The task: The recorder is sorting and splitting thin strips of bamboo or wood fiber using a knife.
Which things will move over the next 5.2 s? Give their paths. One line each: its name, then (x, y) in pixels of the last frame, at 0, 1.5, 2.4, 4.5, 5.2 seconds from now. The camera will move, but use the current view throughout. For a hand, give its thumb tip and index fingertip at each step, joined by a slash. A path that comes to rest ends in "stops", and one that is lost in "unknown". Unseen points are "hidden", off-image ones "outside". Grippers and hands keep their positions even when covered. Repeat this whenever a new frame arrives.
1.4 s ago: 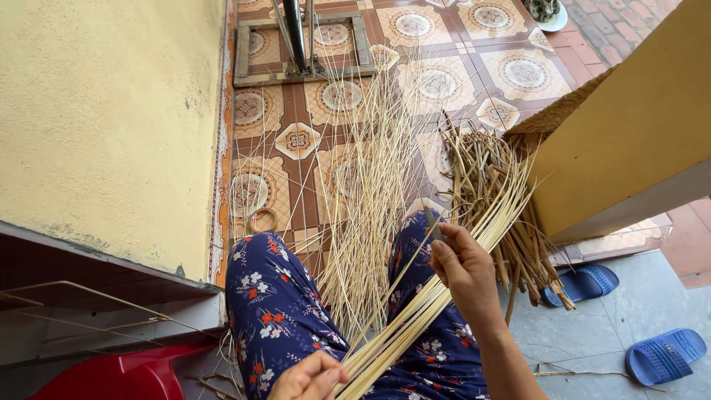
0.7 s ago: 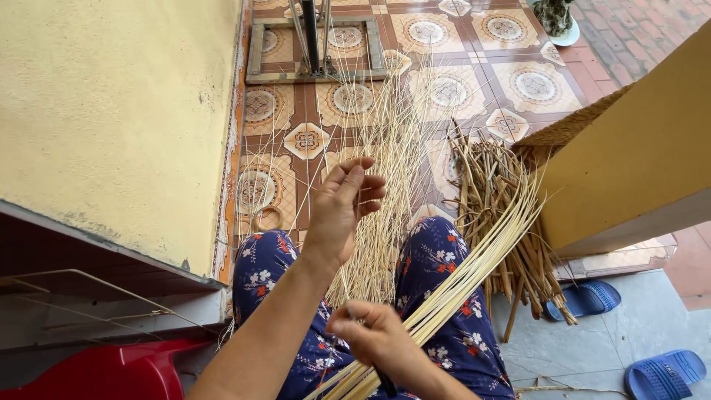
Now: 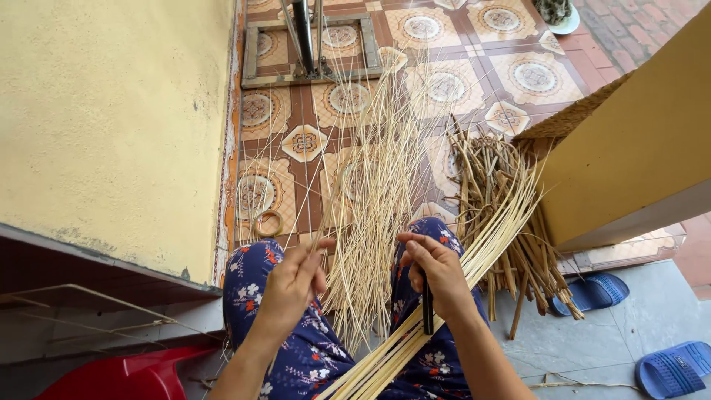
small black-handled knife: (427, 291) (466, 286) (445, 281) (685, 338) (427, 293)
long pale bamboo strip: hidden (439, 273) (431, 246) (343, 244) (403, 246)
left hand: (319, 255)/(333, 245) (393, 315)/(397, 314) (384, 305)/(384, 303) (348, 202)/(354, 196) (369, 227)/(372, 224)
right hand: (414, 243)/(401, 238) (455, 250)/(439, 243) (429, 282)/(426, 282) outside/(694, 233) (392, 276)/(393, 291)

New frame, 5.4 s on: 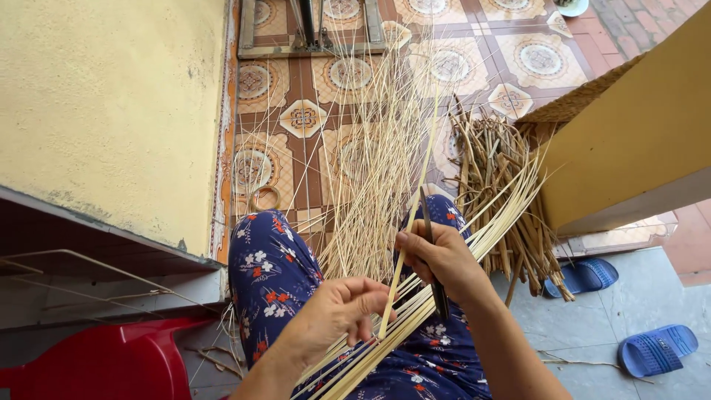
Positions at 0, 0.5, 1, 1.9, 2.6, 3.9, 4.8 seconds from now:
small black-handled knife: (433, 261) (406, 332) (407, 327) (404, 315) (410, 308) (401, 273) (396, 300)
long pale bamboo strip: (416, 211) (378, 171) (373, 171) (364, 177) (395, 198) (408, 234) (395, 219)
left hand: (381, 289)/(390, 292) (385, 264)/(392, 266) (387, 262)/(390, 265) (388, 272)/(390, 274) (381, 273)/(395, 283) (375, 360)/(377, 371) (391, 326)/(388, 336)
right hand: (402, 234)/(402, 251) (414, 334)/(400, 291) (411, 334)/(402, 292) (410, 324)/(406, 297) (411, 318)/(409, 287) (401, 285)/(398, 262) (401, 311)/(395, 285)

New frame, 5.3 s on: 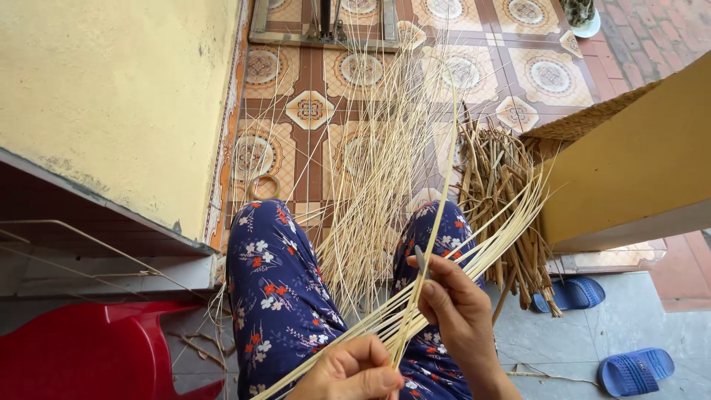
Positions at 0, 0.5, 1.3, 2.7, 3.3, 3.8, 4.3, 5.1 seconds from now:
small black-handled knife: (425, 270) (419, 269) (382, 310) (411, 275) (388, 288) (389, 293) (401, 276) (399, 278)
long pale bamboo strip: (431, 244) (427, 249) (409, 243) (428, 248) (420, 248) (412, 258) (410, 265) (411, 270)
left hand: (392, 377)/(383, 380) (300, 385)/(319, 394) (366, 321)/(370, 333) (340, 349)/(341, 367) (356, 312)/(369, 322) (373, 315)/(380, 332) (358, 338)/(361, 355) (385, 295)/(391, 306)
right hand: (425, 282)/(415, 257) (423, 279)/(416, 250) (387, 316)/(377, 287) (414, 284)/(408, 262) (396, 298)/(391, 277) (397, 303)/(388, 290) (403, 290)/(397, 280) (404, 290)/(398, 273)

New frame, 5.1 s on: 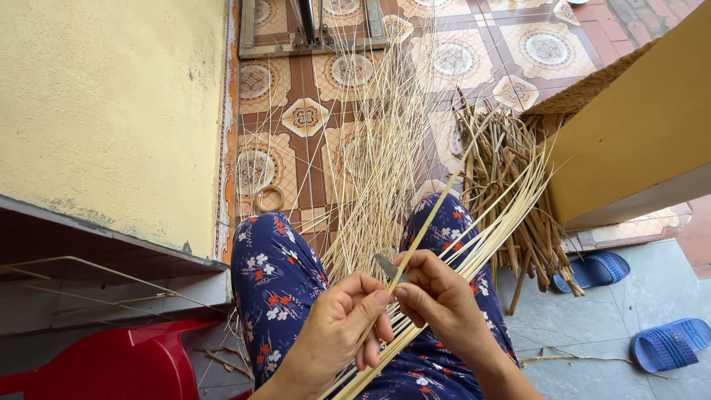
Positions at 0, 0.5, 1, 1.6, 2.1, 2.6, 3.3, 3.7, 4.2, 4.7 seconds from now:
small black-handled knife: (393, 273) (429, 242) (406, 251) (434, 242) (497, 247) (328, 312) (399, 245) (389, 268) (360, 289) (410, 207)
long pale bamboo strip: (404, 264) (411, 272) (388, 284) (392, 284) (330, 307) (322, 242) (295, 334) (292, 244) (335, 214) (299, 205)
left hand: (380, 292)/(387, 302) (361, 340)/(361, 348) (348, 334)/(362, 324) (348, 333)/(358, 343) (306, 329)/(315, 337) (365, 105)/(377, 106) (325, 289)/(333, 290) (309, 231)/(315, 228) (354, 155)/(356, 151) (305, 168)/(313, 157)
right hand: (399, 285)/(393, 269) (430, 254)/(425, 245) (414, 262)/(409, 253) (431, 245)/(427, 238) (507, 199)/(501, 191) (311, 324)/(292, 298) (386, 205)/(378, 205) (378, 218)/(363, 219) (338, 251)/(323, 250) (402, 168)/(393, 169)

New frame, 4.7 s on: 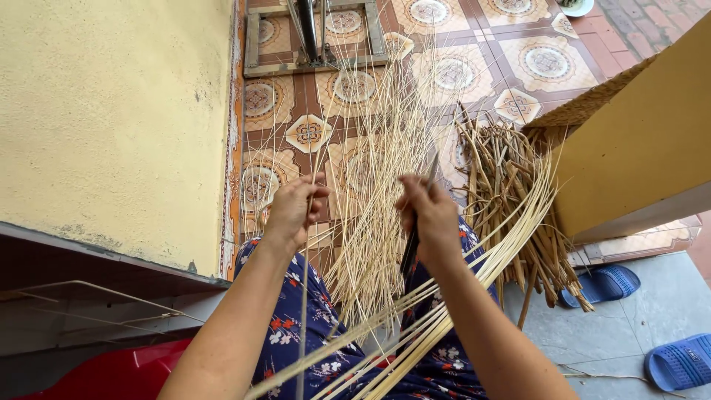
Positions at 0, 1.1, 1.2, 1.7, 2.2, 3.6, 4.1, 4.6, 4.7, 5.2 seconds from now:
small black-handled knife: (417, 222) (385, 287) (400, 281) (408, 303) (410, 325) (409, 329) (407, 320) stops
long pale bamboo strip: (308, 222) (360, 271) (379, 248) (369, 250) (365, 234) (371, 241) stops
left hand: (313, 185)/(320, 175) (344, 200)/(343, 181) (346, 236)/(352, 215) (366, 292)/(370, 271) (380, 283)/(379, 262) (375, 294)/(386, 261) (386, 287)/(388, 266) (381, 284)/(386, 262) stops
right hand: (408, 184)/(399, 185) (363, 254)/(364, 261) (379, 244)/(380, 251) (398, 250)/(376, 245) (413, 312)/(396, 264) (405, 309)/(391, 279) (411, 307)/(390, 273) (407, 305)/(387, 270) (412, 301)/(388, 269) (405, 302)/(391, 271)

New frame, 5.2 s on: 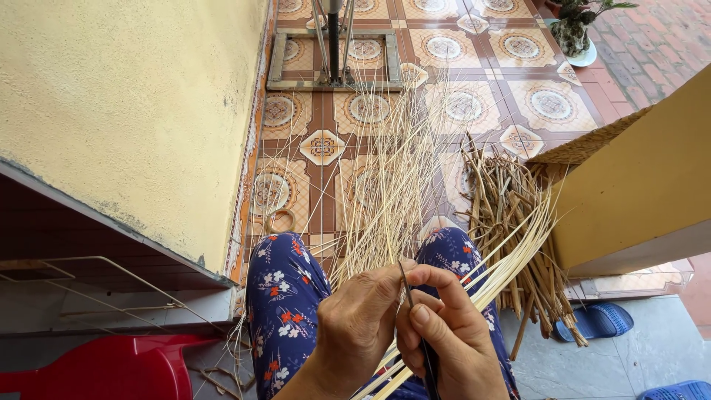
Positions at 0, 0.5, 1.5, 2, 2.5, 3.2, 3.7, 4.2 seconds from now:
small black-handled knife: (418, 320) (412, 324) (410, 306) (443, 284) (398, 301) (424, 279) (458, 254) (414, 282)
long pale bamboo strip: (390, 244) (386, 243) (399, 279) (435, 264) (407, 280) (426, 279) (437, 282) (406, 297)
left hand: (397, 287)/(406, 263) (391, 284)/(397, 265) (357, 362)/(355, 377) unknown
right hand: (419, 307)/(407, 277) (413, 309)/(399, 277) (404, 298)/(392, 278) (440, 274)/(432, 253) (399, 310)/(393, 284) (428, 293)/(422, 270) (458, 264)/(454, 242) (415, 293)/(408, 272)

